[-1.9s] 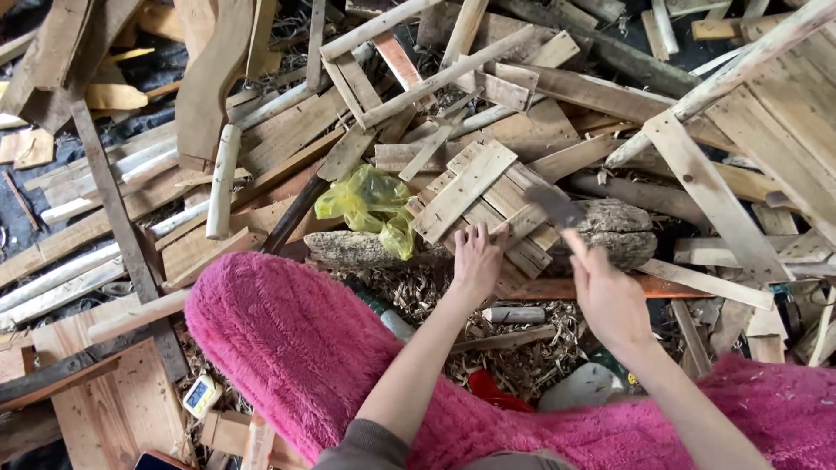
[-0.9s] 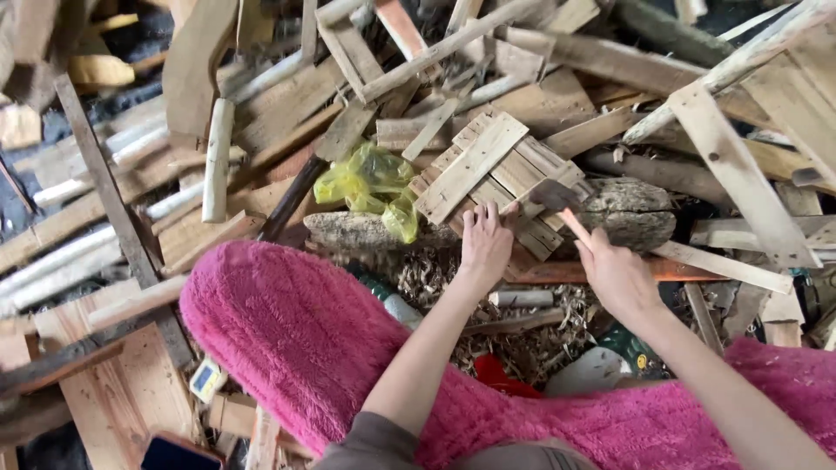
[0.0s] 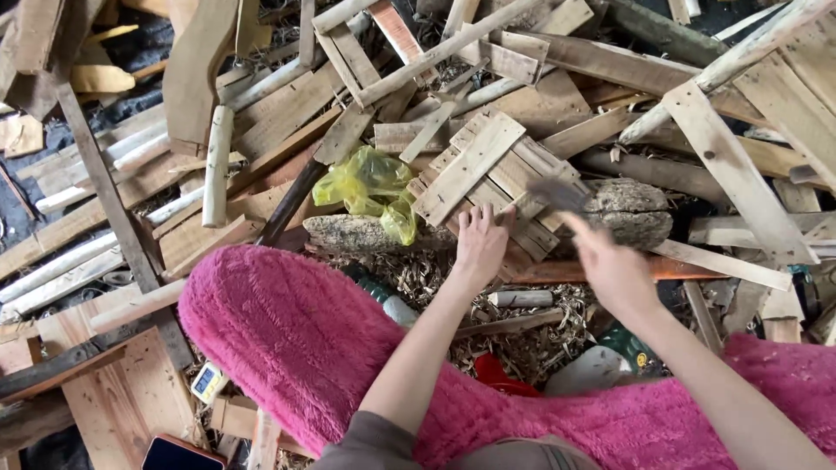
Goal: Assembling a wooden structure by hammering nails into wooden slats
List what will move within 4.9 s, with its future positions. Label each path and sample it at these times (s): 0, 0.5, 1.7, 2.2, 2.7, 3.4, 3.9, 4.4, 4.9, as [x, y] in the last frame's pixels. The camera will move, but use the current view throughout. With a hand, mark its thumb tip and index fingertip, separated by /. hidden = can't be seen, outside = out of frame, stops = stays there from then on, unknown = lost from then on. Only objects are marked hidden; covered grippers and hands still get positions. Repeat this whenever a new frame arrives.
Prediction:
claw hammer: [577, 225] [580, 224] [635, 175] [608, 176] [591, 204] [623, 203] [617, 252] [613, 282] hidden
small square panel of wooden slats: [495, 185] [495, 178] [497, 190] [499, 185] [495, 201] [494, 194] [535, 184] [554, 232] [610, 211]
left hand: [496, 234]/[509, 217] [501, 244]/[511, 212] [495, 225]/[499, 231] [497, 220]/[491, 231] [500, 228]/[493, 241] [486, 213]/[491, 225] [467, 201]/[473, 218] [437, 227]/[477, 243] [438, 217]/[430, 191]
right hand: [576, 242]/[590, 244] [579, 246]/[581, 233] [621, 209]/[628, 220] [602, 205]/[604, 214] [590, 225]/[595, 243] [613, 225]/[609, 244] [616, 227]/[678, 171] [670, 230]/[662, 200] [760, 195]/[741, 195]

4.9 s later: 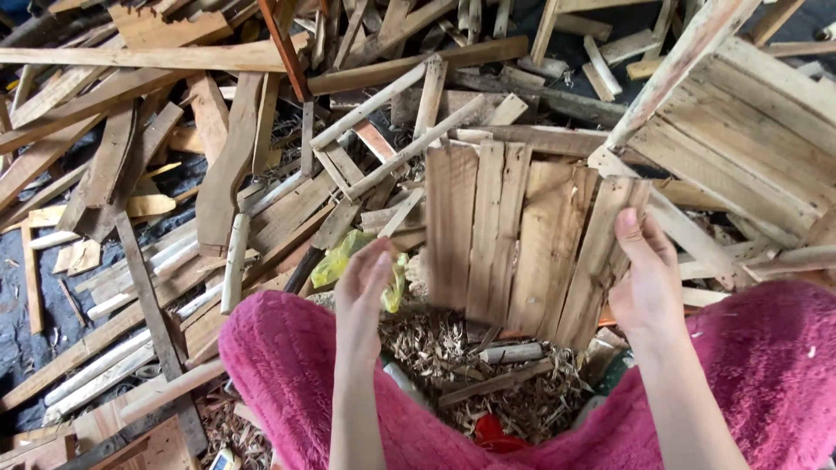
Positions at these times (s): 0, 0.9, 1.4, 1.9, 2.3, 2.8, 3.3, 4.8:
small square panel of wooden slats: [529, 242] [528, 313] [520, 334] [512, 343] [523, 330] [521, 231] [514, 227] [514, 258]
left hand: [389, 256]/[387, 240] [435, 307]/[440, 300] [442, 340]/[443, 332] [420, 329]/[426, 329] [426, 299]/[442, 301] [384, 270]/[465, 274] [411, 237]/[422, 262] [392, 258]/[416, 263]
right hand: [629, 215]/[620, 218] [623, 267]/[607, 258] [615, 311]/[604, 303] [600, 298]/[586, 290] [607, 274]/[591, 267] [628, 254]/[616, 242] [595, 259]/[588, 243] [608, 223]/[593, 224]

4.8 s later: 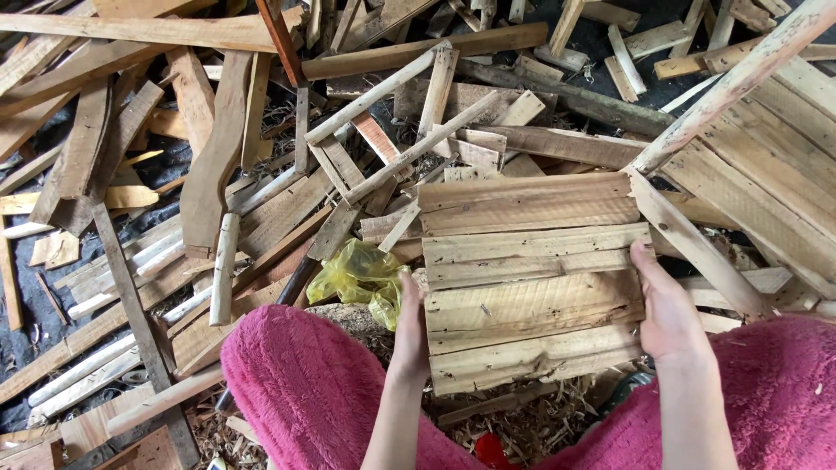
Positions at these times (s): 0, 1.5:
small square panel of wooden slats: [533, 281] [478, 240]
left hand: [400, 280]/[424, 277] [435, 304]/[433, 291]
right hand: [640, 248]/[620, 245] [550, 324]/[552, 275]

